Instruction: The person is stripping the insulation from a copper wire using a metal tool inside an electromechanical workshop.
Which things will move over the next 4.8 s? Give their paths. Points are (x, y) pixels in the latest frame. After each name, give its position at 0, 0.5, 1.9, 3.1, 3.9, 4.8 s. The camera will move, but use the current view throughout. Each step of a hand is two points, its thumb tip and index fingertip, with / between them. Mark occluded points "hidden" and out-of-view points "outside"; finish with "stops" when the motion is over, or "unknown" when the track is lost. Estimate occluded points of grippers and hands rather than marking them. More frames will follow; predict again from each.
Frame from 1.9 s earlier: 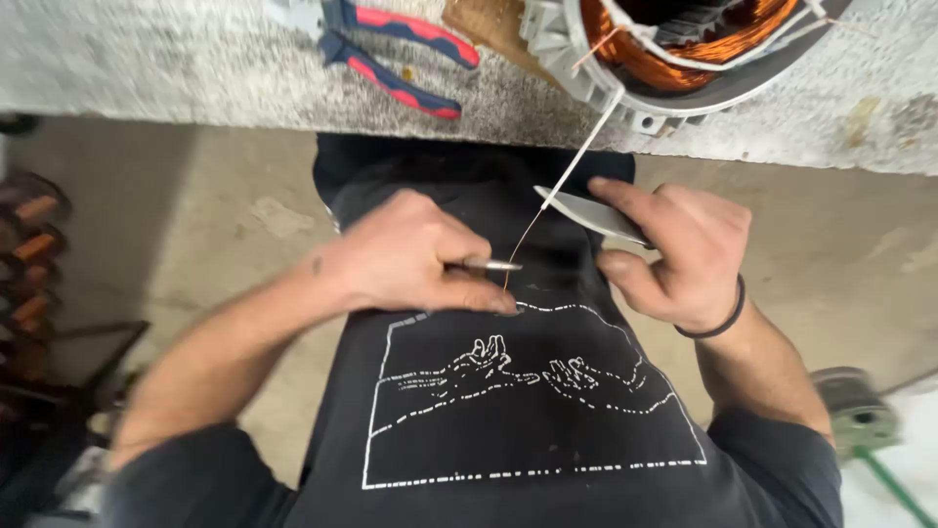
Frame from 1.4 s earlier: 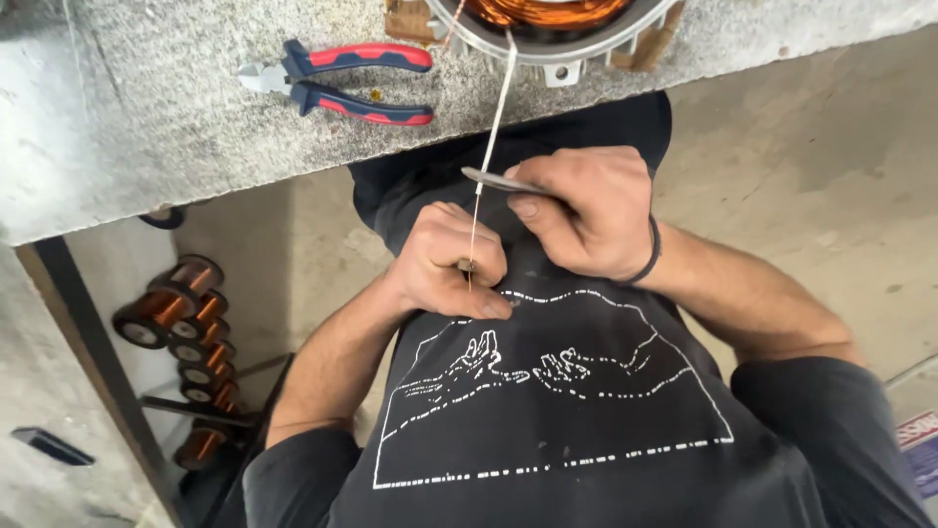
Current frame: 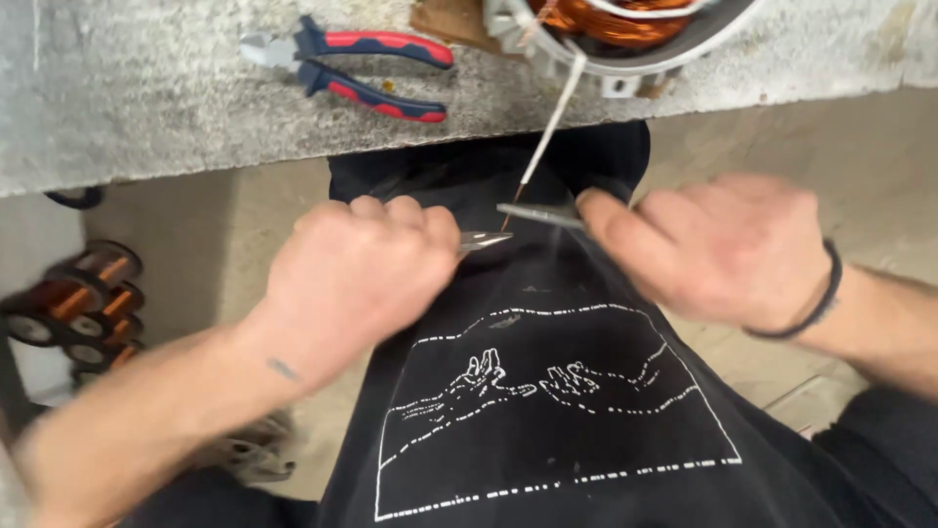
steel scraping knife: (550, 216) (545, 199) (544, 201) (584, 205) (528, 234) (567, 224)
small bare metal pliers: (475, 241) hidden (511, 236) (512, 248) (499, 267) (494, 275)
copper lead wire with long white sleeve: (542, 147) (539, 136) (554, 142) (572, 148) (567, 185) (557, 187)
left hand: (416, 241)/(398, 251) (427, 246)/(396, 247) (432, 244)/(406, 247) (449, 252)/(435, 258) (520, 317)/(471, 259) (513, 324)/(470, 274)
right hand: (621, 221)/(591, 203) (621, 226)/(592, 194) (613, 227)/(590, 196) (636, 244)/(633, 202) (564, 250)/(536, 207) (598, 236)/(583, 195)

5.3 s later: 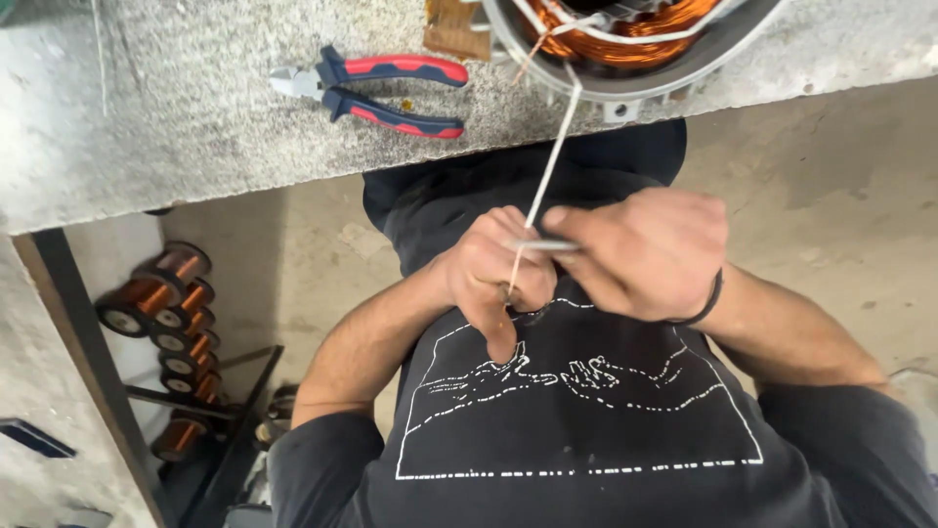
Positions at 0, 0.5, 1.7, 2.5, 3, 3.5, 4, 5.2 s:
steel scraping knife: (545, 245) (539, 277) (570, 257) (557, 248) (574, 247) (564, 231) (570, 209) (566, 236)
small bare metal pliers: (506, 293) hidden (521, 263) (512, 265) (510, 275) (524, 254) (517, 255) (524, 273)
copper lead wire with long white sleeve: (544, 183) (548, 174) (577, 169) (553, 180) (548, 180) (566, 173) (556, 175) (561, 191)
left hand: (498, 368)/(518, 301) (526, 341)/(509, 265) (536, 306)/(464, 251) (530, 323)/(516, 260) (523, 340)/(507, 272) (547, 305)/(492, 254) (544, 307)/(481, 258) (525, 344)/(501, 286)
right hand: (563, 242)/(558, 214) (617, 274)/(564, 245) (676, 243)/(616, 222) (618, 242)/(584, 220) (600, 244)/(594, 224) (611, 249)/(604, 223) (627, 222)/(624, 192) (592, 233)/(589, 212)

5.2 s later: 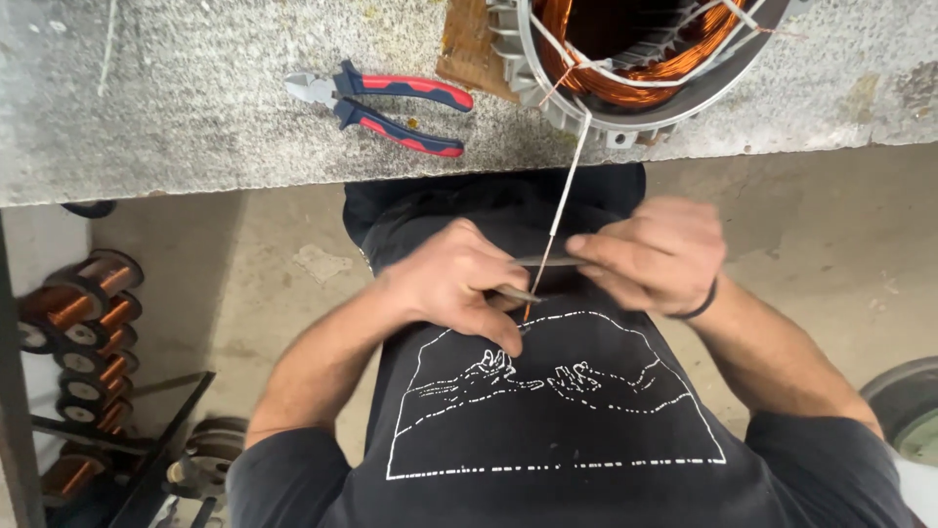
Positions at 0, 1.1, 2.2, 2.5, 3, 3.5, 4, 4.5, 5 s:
steel scraping knife: (554, 261) (530, 247) (626, 196) (625, 182) (616, 184) (735, 158) (721, 87) outside hidden
small bare metal pliers: (513, 293) (455, 292) (492, 198) (463, 271) (350, 278) (454, 241) (511, 269) (349, 297) (132, 94)
copper lead wire with long white sleeve: (557, 220) (523, 201) (519, 217) (509, 216) (477, 290) stops
left hand: (513, 357)/(491, 305) (455, 292)/(441, 296) (561, 265)/(564, 272) (543, 308)/(508, 329) (412, 277)/(416, 294) (520, 243)/(516, 239) (543, 231)/(538, 216) (442, 245)/(431, 212) (320, 48)/(286, 11)
right hand: (576, 260)/(575, 242) (615, 273)/(558, 244) (629, 204)/(635, 175) (631, 198)/(638, 169) (629, 194)/(637, 174) (703, 161)/(752, 131) (700, 99)/(745, 60) outside (538, 239)/(528, 228)

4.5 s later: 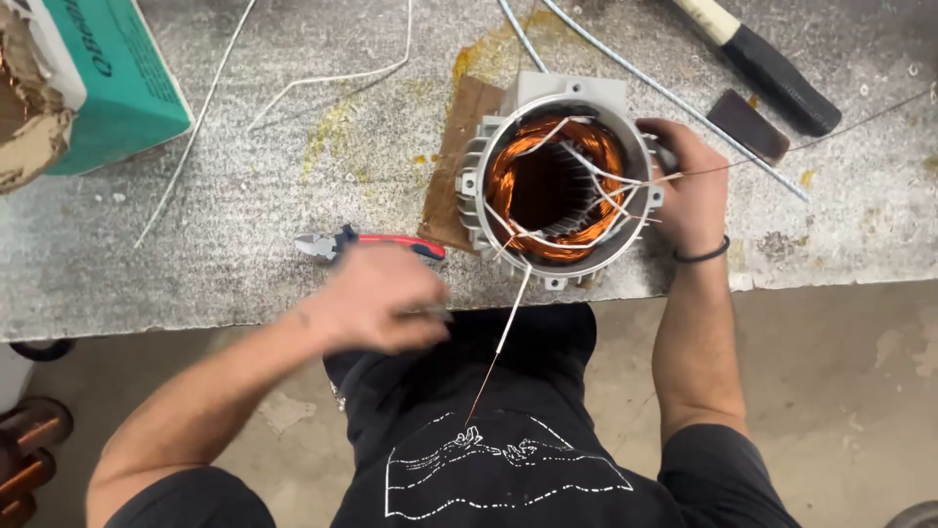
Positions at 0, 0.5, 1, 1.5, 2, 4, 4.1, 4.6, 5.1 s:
steel scraping knife: (663, 155) hidden hidden hidden hidden hidden hidden (652, 136) (652, 136)
small bare metal pliers: (425, 312) (359, 174) (315, 154) stops
red and blue cutting pliers: (366, 246) (366, 246) (361, 273) (518, 338) (483, 352) (375, 287) (341, 270) (336, 237) (336, 237)
motor stator with copper windings: (557, 182) (557, 182) (557, 182) (557, 182) (557, 182) (557, 182) (557, 182) (557, 182) (580, 177)
copper lead wire with long white sleeve: (501, 345) (501, 345) (501, 345) (474, 310) (483, 304) stops
left hand: (439, 330)/(433, 304) (364, 194)/(348, 171) (371, 289)/(357, 259) (431, 405)/(433, 384) (449, 381)/(453, 397) outside outside/(11, 214) (387, 314)/(384, 290) (527, 341)/(479, 245)
right hand: (640, 154)/(645, 124) (508, 331)/(501, 321) (376, 303)/(357, 234) (518, 378)/(488, 325) (481, 376)/(451, 339) (389, 301)/(354, 260) (354, 292)/(329, 239) (486, 331)/(477, 313) (709, 149)/(633, 93)

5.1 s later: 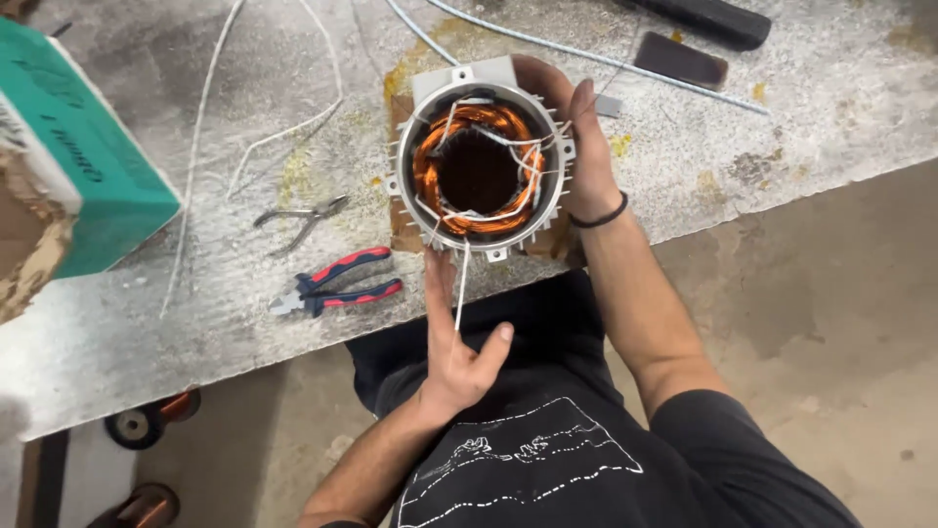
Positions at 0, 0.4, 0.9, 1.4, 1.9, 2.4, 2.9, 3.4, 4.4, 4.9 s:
steel scraping knife: (604, 106) (604, 106) (604, 106) (604, 106) (604, 106) (604, 106) (574, 105) (633, 208) (498, 329) (512, 322)
motor stator with copper windings: (481, 164) (471, 162) (469, 175) (471, 167) (460, 166) stops
brown wooden board: (403, 183) (400, 181) (406, 145) (372, 204) stops
copper lead wire with long white sleeve: (460, 305) (375, 258) (327, 147) (329, 126) (329, 126) (329, 126) (329, 126) (329, 126) hidden hidden
copper lead wire with short white sleeve: (589, 103) (585, 186) (579, 283) (481, 324) (493, 294) (469, 301) (480, 298) (474, 294) (472, 286) (491, 280)
left hand: (505, 327)/(429, 254) (453, 289)/(387, 202) (413, 272)/(370, 192) (473, 262)/(389, 210) (489, 315)/(505, 319) (488, 383)/(481, 365) (500, 388)/(489, 376) (499, 386)/(488, 371) (502, 379)/(485, 373) (493, 369)/(478, 360)
right hand: (596, 95)/(524, 71) (568, 181)/(552, 113) (567, 261)/(621, 209) (465, 395)/(471, 383) (471, 414)/(476, 400) (597, 240)/(599, 246) (574, 125)/(570, 102) (623, 227)/(635, 221) (535, 302)/(510, 294) (541, 306)/(529, 286)

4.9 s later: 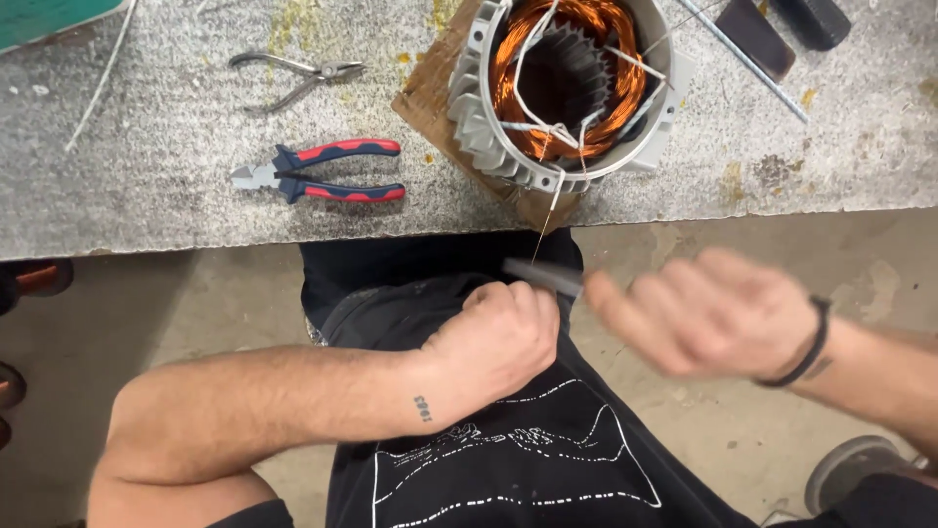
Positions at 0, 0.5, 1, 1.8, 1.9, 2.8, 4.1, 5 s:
steel scraping knife: (547, 279) (550, 246) (551, 256) (547, 275) (553, 256) (554, 269) (567, 226) (498, 304)
copper lead wire with short white sleeve: (545, 229) (541, 228) (542, 242) (533, 238) (529, 239) (522, 237) (547, 234) (534, 243)
left hand: (519, 326)/(504, 313) (531, 335)/(524, 321) (547, 359)/(538, 353) (469, 324)/(493, 351) (466, 325)/(490, 351) (484, 327)/(492, 353) (536, 342)/(536, 331) (469, 319)/(478, 357)
right hand: (622, 279)/(616, 253) (636, 269)/(618, 249) (632, 271)/(621, 262) (612, 266)/(599, 253) (621, 249)/(612, 237) (610, 261)/(598, 244) (642, 244)/(633, 230) (536, 303)/(553, 300)

